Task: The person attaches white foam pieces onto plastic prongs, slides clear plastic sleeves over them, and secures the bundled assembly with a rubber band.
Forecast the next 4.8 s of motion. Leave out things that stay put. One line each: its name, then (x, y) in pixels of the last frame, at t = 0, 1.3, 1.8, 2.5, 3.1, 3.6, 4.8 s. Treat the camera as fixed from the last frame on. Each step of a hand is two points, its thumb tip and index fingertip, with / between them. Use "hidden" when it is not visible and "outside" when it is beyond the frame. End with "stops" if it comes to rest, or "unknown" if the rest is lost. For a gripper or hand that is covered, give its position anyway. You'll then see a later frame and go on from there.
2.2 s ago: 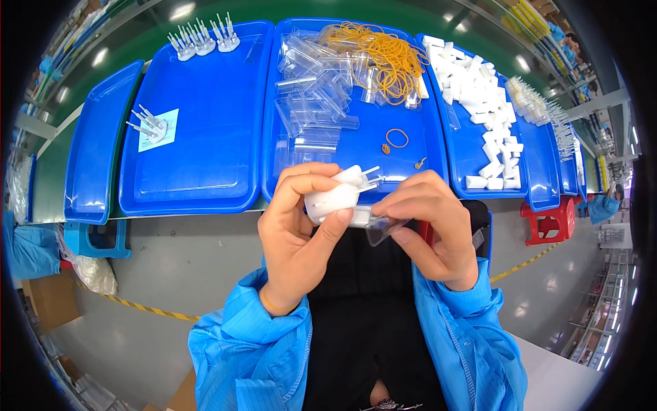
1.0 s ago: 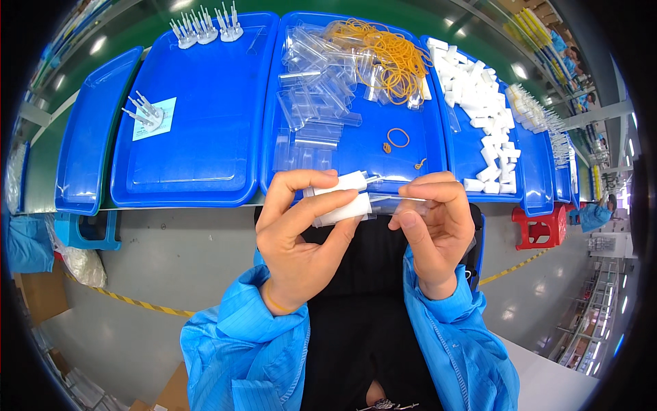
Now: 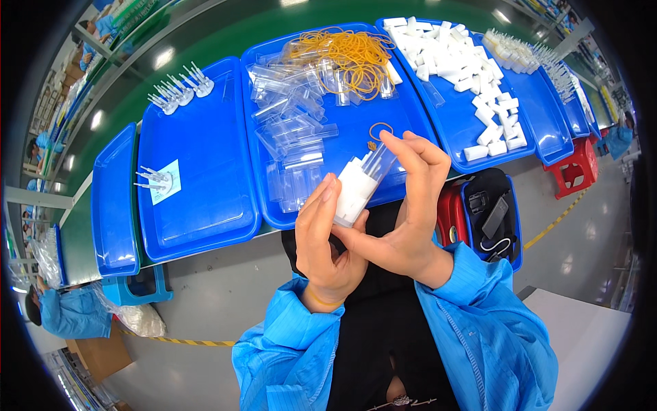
pronged holder filled with white foam: (353, 192) (355, 217) (343, 223) (322, 210) (320, 208) (324, 212) (329, 213)
clear plastic sleeve: (376, 166) (363, 217) hidden hidden hidden hidden hidden
clear plastic sleeve: hidden hidden hidden (376, 174) (369, 199) (386, 174) (370, 187)
left hand: (367, 209)/(333, 185) (367, 238)/(334, 195) (348, 243)/(327, 208) (336, 230)/(325, 227) (330, 215)/(318, 193) (336, 217)/(322, 196) (344, 221)/(334, 197)
right hand: (341, 216)/(392, 136) (379, 213)/(396, 181) (373, 195)/(367, 178) (372, 203)/(365, 176) (380, 213)/(363, 192) (404, 178)/(399, 148) (385, 189)/(380, 160)

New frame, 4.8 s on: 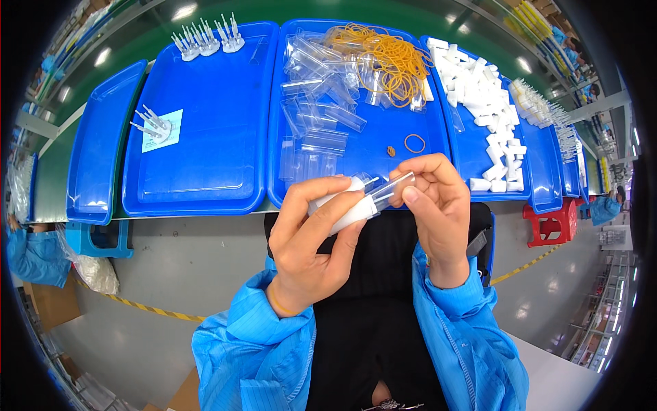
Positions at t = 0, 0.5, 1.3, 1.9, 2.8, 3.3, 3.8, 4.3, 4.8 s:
pronged holder filled with white foam: (347, 206) (371, 187) (366, 182) (385, 211) (349, 200) (344, 194) (337, 184) (344, 191) (365, 202)
clear plastic sleeve: (391, 190) (407, 171) (374, 178) (392, 219) hidden hidden hidden hidden hidden
yellow rubber band: (415, 144) (415, 144) (415, 144) (415, 144) (420, 136) (446, 133) (453, 156) (436, 155) (361, 197)
left hand: (358, 217)/(359, 190) (373, 213)/(385, 178) (377, 207)/(336, 158) (376, 232)/(350, 189) (303, 192)/(340, 163) (298, 182)/(341, 159) (347, 208)/(318, 171) (340, 211)/(330, 192) (331, 196)/(354, 175)
right hand: (405, 195)/(408, 167) (352, 214)/(429, 143) (348, 217)/(397, 152) (411, 210)/(452, 189) (423, 141)/(428, 142) (458, 142)/(458, 145) (462, 147)/(463, 152) (440, 158)/(437, 156) (366, 232)/(365, 171)

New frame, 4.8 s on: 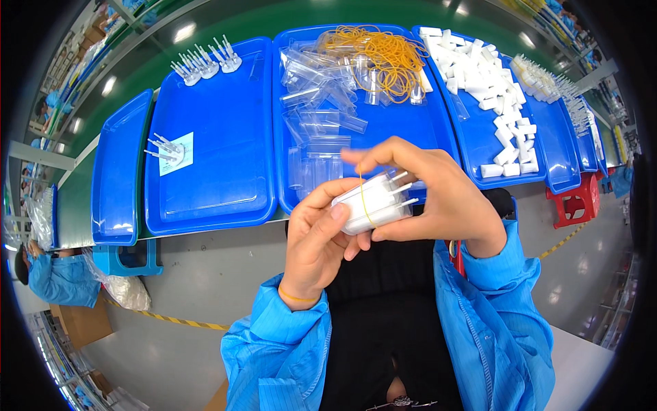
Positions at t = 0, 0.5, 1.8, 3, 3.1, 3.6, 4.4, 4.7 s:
pronged holder filled with white foam: (370, 203) (346, 178) (340, 194) (538, 123) (553, 117) (522, 89) hidden hidden
yellow rubber band: (364, 199) (357, 188) (335, 200) (536, 124) (552, 118) hidden hidden hidden
left hand: (336, 202)/(359, 178) (308, 178)/(347, 152) (317, 215)/(312, 165) (378, 211)/(399, 186) (355, 211)/(381, 186) (353, 199)/(359, 172) (232, 65)/(227, 65) (210, 60)/(210, 63)
right hand: (374, 233)/(366, 174) (450, 179)/(436, 185) (478, 236)/(384, 159) (520, 117)/(523, 104) (545, 106)/(551, 106) (521, 101)/(522, 93) (493, 125)/(496, 115) (484, 126)/(491, 118)

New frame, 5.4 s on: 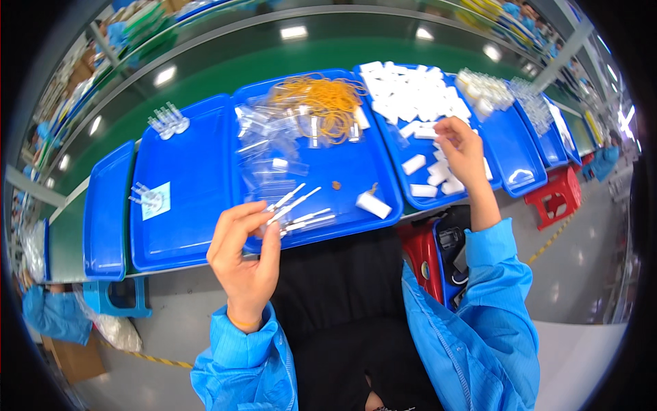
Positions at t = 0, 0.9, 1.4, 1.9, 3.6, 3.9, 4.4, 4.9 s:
plastic pronged holder: (282, 214) (310, 231) (321, 231) (323, 229) (330, 224) (335, 221) (325, 225) (329, 226)
white foam piece: (374, 206) (368, 210) (360, 215) (351, 226) (339, 224) (341, 226) (331, 238) (336, 236)
white foam piece: (414, 164) (414, 164) (414, 164) (414, 164) (414, 164) (414, 164) (411, 169) (398, 189)
left hand: (272, 223)/(270, 214) (290, 240)/(290, 231) (311, 238)/(312, 236) (315, 234)/(315, 232) (319, 237)/(318, 229) (321, 242)/(318, 218) (308, 245)/(314, 227) (308, 233)/(308, 226)
right hand: (441, 139)/(438, 130) (369, 212)/(369, 203) (370, 217)/(378, 203) (371, 220)/(366, 210) (356, 226)/(356, 212) (354, 228)/(348, 212) (420, 170)/(414, 159) (407, 182)/(401, 157)

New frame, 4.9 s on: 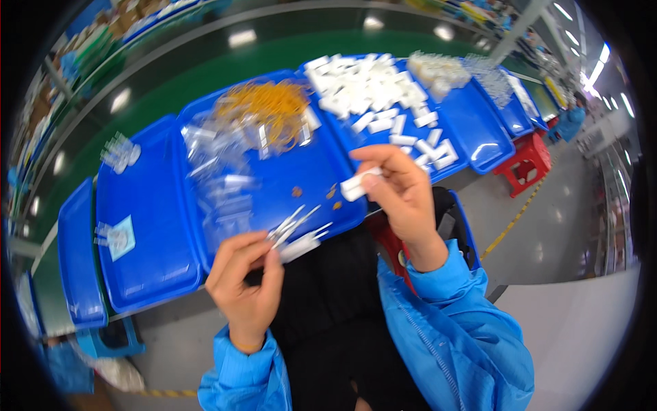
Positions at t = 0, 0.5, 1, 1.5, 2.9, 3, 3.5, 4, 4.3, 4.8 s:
plastic pronged holder: (291, 238) (291, 241) (291, 238) (294, 237) (305, 242) (306, 242) (296, 235) stops
white foam piece: (300, 248) (304, 249) (305, 248) hidden (316, 258) (318, 257) (308, 244) stops
white foam piece: (359, 185) (327, 219) (299, 233) (297, 239) (319, 248) (320, 246) (302, 233) hidden hidden hidden
white foam piece: (381, 187) (381, 187) (381, 187) (381, 187) (380, 172) (383, 170) (337, 218) (325, 220) (310, 227) (294, 234)
left hand: (271, 249)/(269, 242) (280, 253)/(277, 245) (284, 251)/(275, 241) (286, 256)/(282, 228) (290, 250)/(289, 240) (294, 250)/(292, 239) (284, 247)/(281, 238) (284, 251)/(279, 246) (284, 249)/(279, 244) (282, 249)/(277, 236)
right hand: (364, 180)/(355, 155) (335, 214)/(333, 199) (313, 236)/(312, 215) (317, 253)/(313, 212) (382, 172)/(382, 161) (385, 175)/(380, 165) (346, 213)/(360, 191) (343, 211)/(354, 197) (335, 218)/(337, 207) (323, 226)/(319, 213)

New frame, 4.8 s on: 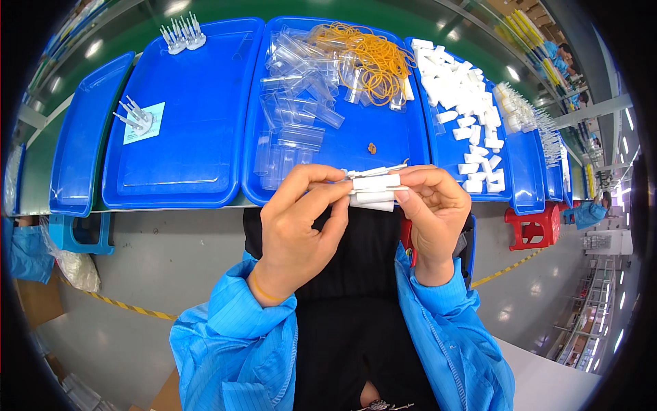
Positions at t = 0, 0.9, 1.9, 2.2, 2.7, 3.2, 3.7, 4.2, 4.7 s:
plastic pronged holder: (364, 187) (361, 195) (351, 183) (350, 185) (351, 185) (350, 182) (362, 185) (365, 181) (359, 178)
white foam piece: (447, 117) (445, 118) (357, 170) (355, 171) (357, 169) (358, 165) (372, 169) hidden hidden
white foam piece: hidden hidden (463, 128) (463, 124) (399, 184) (394, 181) (364, 192) hidden hidden
white foam piece: hidden hidden hidden hidden hidden hidden hidden (478, 162) (457, 150)
left hand: (342, 198)/(348, 182) (319, 198)/(345, 183) (326, 187)/(331, 176) (323, 187)/(326, 178) (332, 194)/(333, 185) (330, 189)/(329, 181) (336, 204)/(348, 173) (331, 189)/(346, 177) (344, 186)/(339, 179)
right hand: (397, 192)/(400, 178) (453, 132)/(448, 118) (451, 126)/(457, 114) (460, 130)/(466, 122) (404, 187)/(422, 171) (405, 186)/(422, 171) (365, 204)/(381, 183) (473, 166)/(476, 150) (458, 155)/(466, 139)

